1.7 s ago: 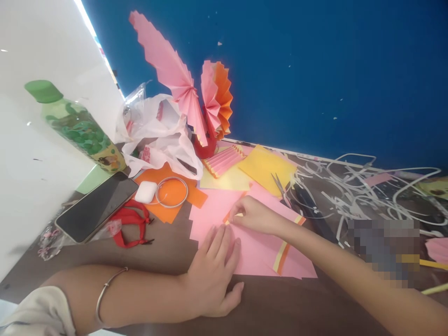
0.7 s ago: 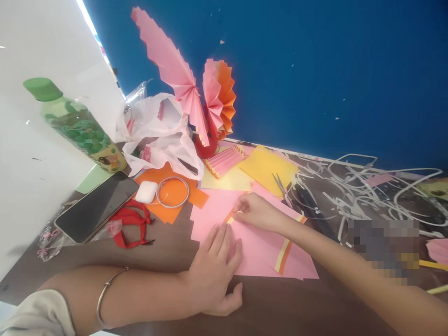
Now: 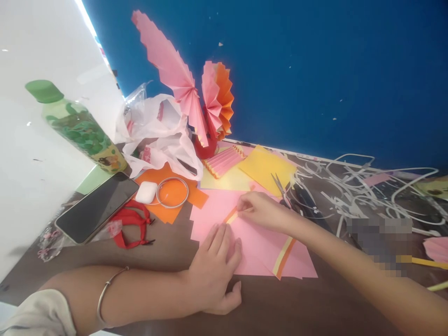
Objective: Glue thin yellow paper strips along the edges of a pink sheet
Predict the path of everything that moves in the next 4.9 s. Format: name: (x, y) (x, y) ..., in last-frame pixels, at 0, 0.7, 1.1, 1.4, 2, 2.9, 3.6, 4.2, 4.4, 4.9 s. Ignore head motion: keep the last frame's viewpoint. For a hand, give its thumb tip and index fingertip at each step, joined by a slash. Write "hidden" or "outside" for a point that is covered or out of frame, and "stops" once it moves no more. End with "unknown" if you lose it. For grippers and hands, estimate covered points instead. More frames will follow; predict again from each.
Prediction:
left hand: (238, 286)/(242, 241) (239, 287)/(241, 242) (239, 287)/(242, 241) (241, 275)/(239, 240) (241, 272)/(240, 232) stops
right hand: (244, 211)/(243, 214) (243, 209)/(246, 212) (242, 208)/(246, 210) (243, 214)/(247, 218) (246, 227)/(248, 234) (240, 218)/(240, 221) (245, 208)/(244, 213) (243, 206)/(245, 210) (243, 207)/(245, 210) (244, 204)/(241, 203)

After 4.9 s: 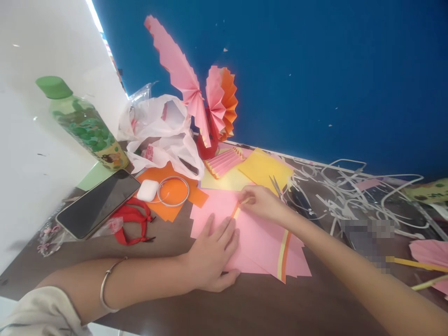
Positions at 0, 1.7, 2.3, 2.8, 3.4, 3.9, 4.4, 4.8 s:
pink paper sheet with orange and yellow edging: (260, 238) (259, 237) (261, 237) (262, 238) (261, 237) (259, 234) (259, 227) (277, 205)
thin yellow paper strip: (237, 213) (237, 214) (239, 214) (239, 214) (239, 213) (237, 212) (233, 210) (254, 188)
left hand: (240, 271)/(239, 233) (239, 273)/(242, 235) (240, 272)/(243, 240) (240, 273)/(244, 244) (240, 274)/(244, 243) (238, 268)/(243, 242) (234, 246)/(238, 243) (249, 236)/(259, 232)

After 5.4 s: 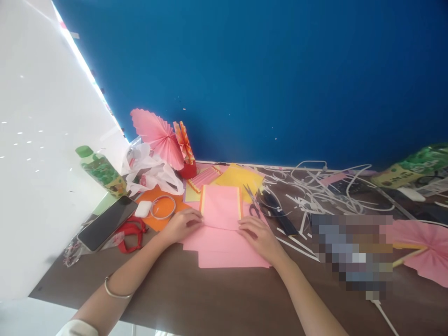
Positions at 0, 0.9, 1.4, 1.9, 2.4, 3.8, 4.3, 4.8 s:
left hand: (201, 223)/(203, 224) (200, 219)/(198, 221) (201, 222)/(200, 223) (208, 228)/(212, 228) (204, 226)/(205, 227) (201, 218)/(196, 221) (200, 218)/(197, 218) (211, 240)/(218, 228)
right hand: (240, 229)/(239, 232) (241, 226)/(243, 229) (233, 225)/(232, 230) (229, 230)/(228, 231) (233, 232)/(235, 236) (234, 225)/(242, 232) stops

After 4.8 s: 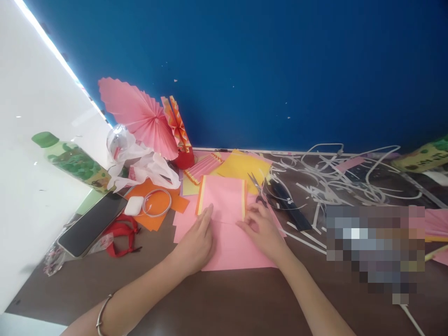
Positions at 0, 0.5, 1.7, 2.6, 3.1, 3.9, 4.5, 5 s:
pink paper sheet with orange and yellow edging: (222, 201) (221, 199) (220, 199) (220, 200) (221, 201) (230, 212) (225, 213) (223, 218)
left hand: (212, 240)/(220, 224) (227, 246)/(221, 214) (226, 248)/(218, 215) (215, 241)/(215, 214) (201, 219)/(206, 218) (207, 202)/(210, 203) (200, 198)/(202, 200) (199, 199)/(197, 202)
right hand: (238, 221)/(248, 228) (242, 218)/(245, 221) (256, 246)/(242, 220) (247, 225)/(237, 223) (243, 224)/(238, 224) (257, 206)/(255, 210) (240, 203)/(237, 208) (246, 208)/(238, 210)

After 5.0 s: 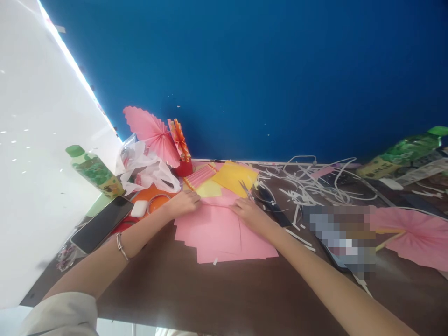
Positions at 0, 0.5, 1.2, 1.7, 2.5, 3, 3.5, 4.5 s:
pink paper sheet with orange and yellow edging: (218, 218) (217, 222) (222, 226) (220, 224) (220, 227) (221, 226) (220, 226) (220, 194)
left hand: (197, 202)/(195, 205) (196, 208)/(195, 211) (217, 220)/(212, 203) (217, 223)/(214, 203) (218, 221)/(213, 203) (218, 221)/(213, 203) (218, 222)/(213, 203) (206, 211)/(210, 208)
right hand: (237, 209)/(230, 211) (240, 211)/(236, 213) (236, 222)/(230, 216) (213, 217)/(216, 204) (238, 218)/(240, 211) (216, 259)/(220, 263) (233, 208)/(230, 206) (246, 213)/(239, 214)

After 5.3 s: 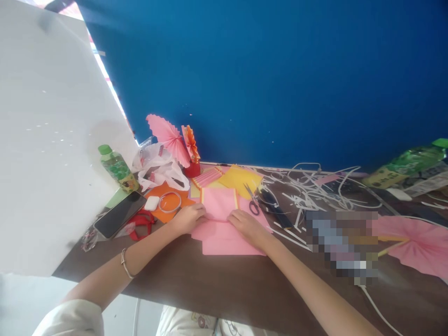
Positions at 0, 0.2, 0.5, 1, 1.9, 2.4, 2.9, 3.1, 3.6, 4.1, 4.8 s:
left hand: (207, 218)/(205, 219) (206, 217)/(205, 219) (208, 218)/(197, 218) (207, 220)/(198, 213) (214, 229)/(217, 216) (218, 234)/(220, 214) (216, 232)/(219, 215) (225, 235)/(221, 214) (223, 235)/(223, 215) (198, 217)/(204, 212) (201, 212)/(196, 214)
right hand: (235, 222)/(230, 225) (234, 221)/(234, 225) (234, 217)/(235, 220) (234, 218)/(237, 218) (235, 219)/(236, 218) (234, 214)/(242, 219) (233, 214)/(240, 221) (233, 215)/(239, 221) (227, 232)/(226, 214) unknown

